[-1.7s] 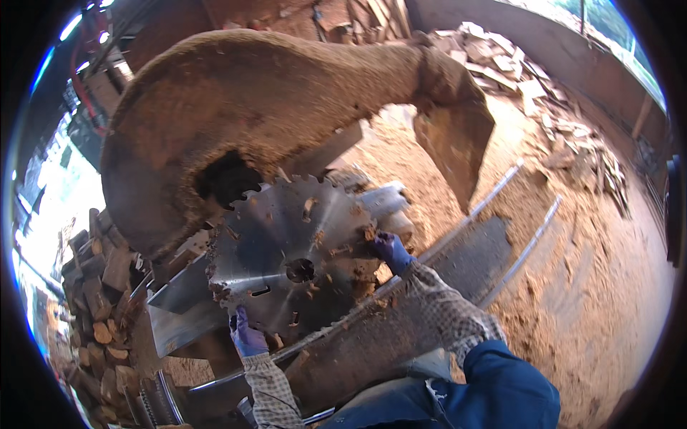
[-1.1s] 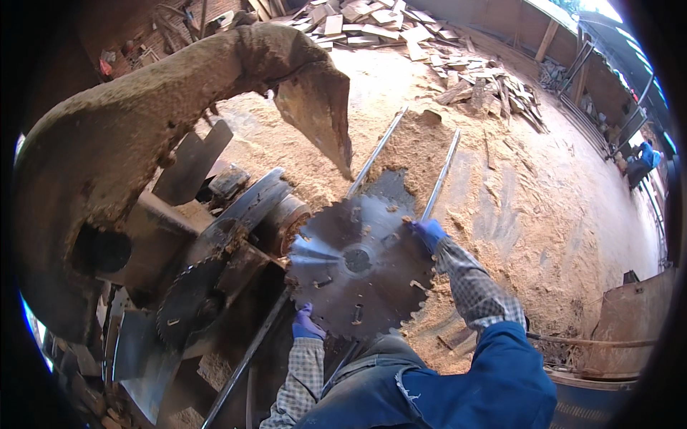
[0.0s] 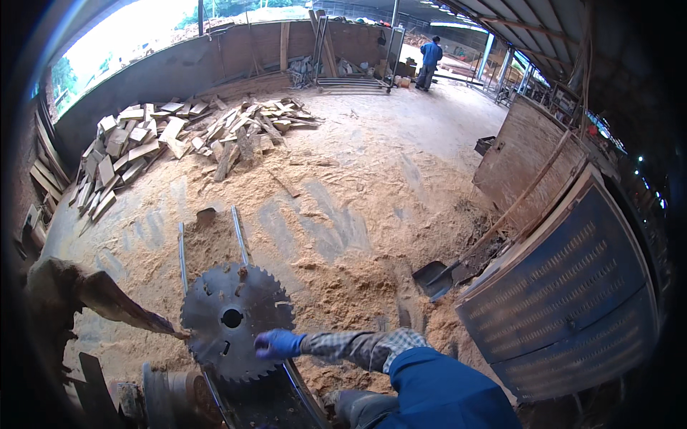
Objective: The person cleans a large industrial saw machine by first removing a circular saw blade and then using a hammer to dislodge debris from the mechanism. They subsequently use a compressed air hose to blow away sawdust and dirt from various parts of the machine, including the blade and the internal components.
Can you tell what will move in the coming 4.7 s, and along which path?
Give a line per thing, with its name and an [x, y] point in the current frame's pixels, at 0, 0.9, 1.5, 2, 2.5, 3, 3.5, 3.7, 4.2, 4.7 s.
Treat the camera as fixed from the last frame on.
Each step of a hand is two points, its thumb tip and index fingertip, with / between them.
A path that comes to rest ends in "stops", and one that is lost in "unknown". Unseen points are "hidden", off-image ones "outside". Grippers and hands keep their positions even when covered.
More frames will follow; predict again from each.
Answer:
left hand: [251, 417]/[252, 414] outside outside outside outside outside outside outside outside outside
right hand: [259, 354]/[259, 347] [321, 427]/[314, 420] outside [201, 407]/[200, 397] outside outside outside outside outside outside

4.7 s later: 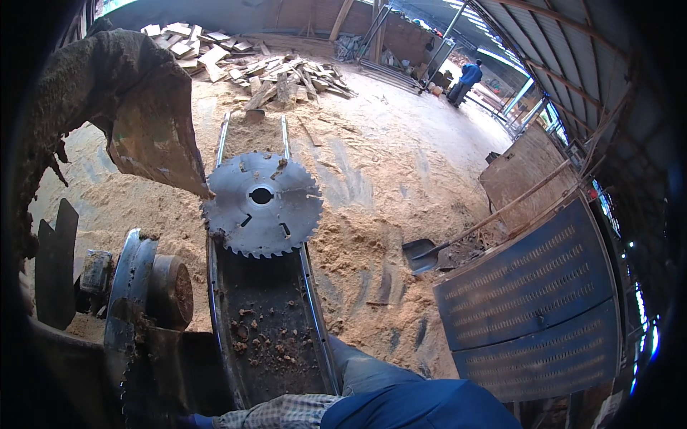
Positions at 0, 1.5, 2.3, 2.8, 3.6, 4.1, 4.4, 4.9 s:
left hand: [162, 403]/[168, 399] outside/[174, 426] outside/[179, 411] outside/[182, 417] [170, 428]/[177, 416] stops
right hand: [173, 417]/[174, 414] [192, 428]/[190, 421] [187, 419]/[191, 415] [186, 412]/[194, 426] [182, 414]/[192, 424] [186, 415]/[196, 425] [182, 418]/[193, 426] [186, 427]/[191, 421]

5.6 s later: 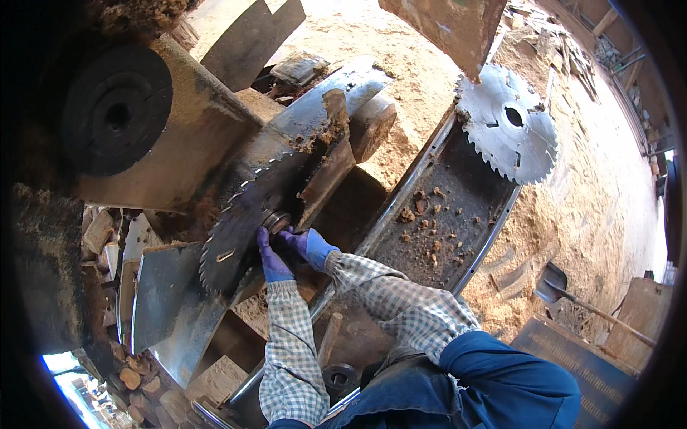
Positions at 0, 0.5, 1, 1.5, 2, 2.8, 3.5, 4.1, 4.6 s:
round metal flange with bolt: [276, 224] [282, 230] [272, 233] [275, 228] [278, 223] [281, 227] [282, 229] [366, 320] [351, 351]
left hand: [261, 229]/[278, 223] [264, 235]/[280, 226] [262, 225]/[281, 228] [264, 213]/[274, 207] [263, 220]/[273, 213] [259, 227]/[279, 219] [267, 231]/[278, 225] [383, 327]/[361, 300] [352, 349]/[341, 341]
right hand: [280, 239]/[287, 240] [281, 249]/[295, 234] [281, 257]/[272, 243] [275, 232]/[278, 224] [288, 233]/[291, 227] [280, 240]/[289, 230] [285, 243]/[293, 236] [370, 300]/[366, 299] [350, 335]/[356, 323]

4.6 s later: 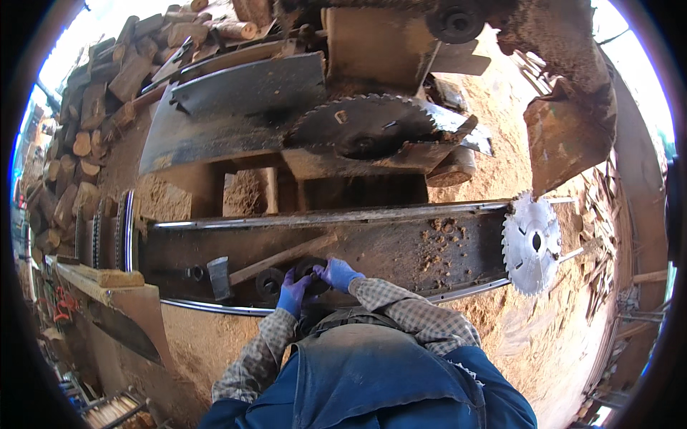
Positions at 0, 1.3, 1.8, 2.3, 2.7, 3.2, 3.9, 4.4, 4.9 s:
dusty circular saw blade: [363, 129] [375, 130] [388, 104] [569, 197] [550, 262] [534, 249] [531, 264] stops
wooden-handled hammer: [266, 264] [266, 264] [266, 264] [266, 264] [266, 264] [266, 264] [266, 264] [252, 293] [494, 204]
left hand: [310, 276]/[303, 266] [328, 136]/[327, 129] [298, 125]/[297, 110] [379, 163]/[393, 141] [506, 272]/[507, 271] [499, 260]/[497, 265] [332, 287]/[333, 282] [236, 281]/[245, 289] [522, 302]/[519, 266]
right hand: [314, 268]/[324, 266] [415, 138]/[416, 133] [437, 113]/[430, 102] [578, 137]/[577, 117] [556, 226]/[553, 218] [526, 207]/[526, 194] [336, 246]/[324, 234] [269, 323]/[283, 310] [528, 215]/[521, 198]

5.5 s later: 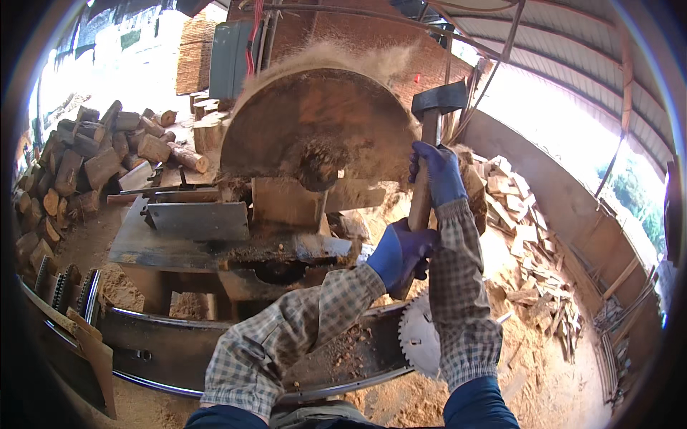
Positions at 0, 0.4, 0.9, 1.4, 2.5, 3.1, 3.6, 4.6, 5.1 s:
wooden-handled hammer: [425, 177] [524, 169] [430, 191] [370, 152] [289, 71] [388, 142] [395, 171] [474, 152] [470, 173]
left hand: [430, 235]/[427, 237] [473, 223]/[468, 196] [433, 269]/[424, 265] [390, 203]/[386, 215] [300, 150]/[298, 157] [376, 216]/[369, 215] [411, 265]/[405, 268] [432, 219]/[425, 209] [425, 238]/[418, 226]
right hand: [415, 146]/[411, 150] [580, 110]/[567, 108] [419, 137]/[419, 148] [358, 91]/[365, 100] [214, 5]/[232, 13] [336, 22]/[339, 41] [375, 127]/[377, 136] [494, 108]/[484, 113] [493, 133]/[483, 141]

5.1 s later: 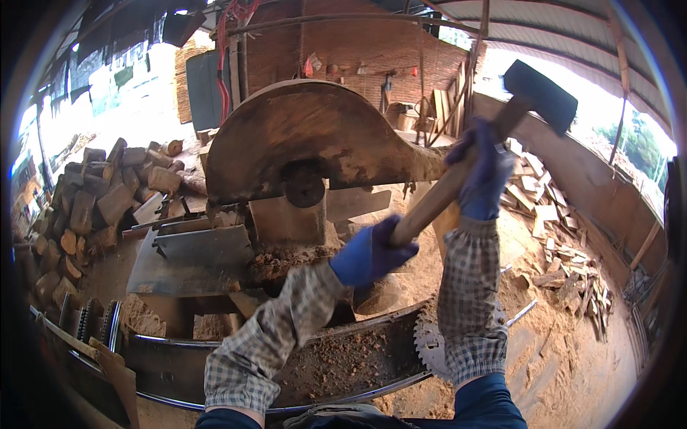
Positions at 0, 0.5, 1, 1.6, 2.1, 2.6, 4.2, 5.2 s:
wooden-handled hammer: [467, 166] [445, 200] [407, 194] [395, 188] [358, 174] [269, 365] [179, 356] [179, 356]
left hand: [418, 247]/[413, 233] [437, 278]/[431, 272] [421, 270]/[415, 272] [412, 256]/[407, 264] [370, 247]/[368, 249] [288, 423]/[274, 411] [269, 272]/[253, 260] [305, 256]/[303, 251]
right hand: [480, 118]/[472, 128] [444, 157]/[442, 164] [397, 156]/[398, 164] [373, 137]/[374, 146] [333, 123]/[338, 131] [258, 344]/[257, 352] [346, 238]/[347, 235] [321, 269]/[320, 269]

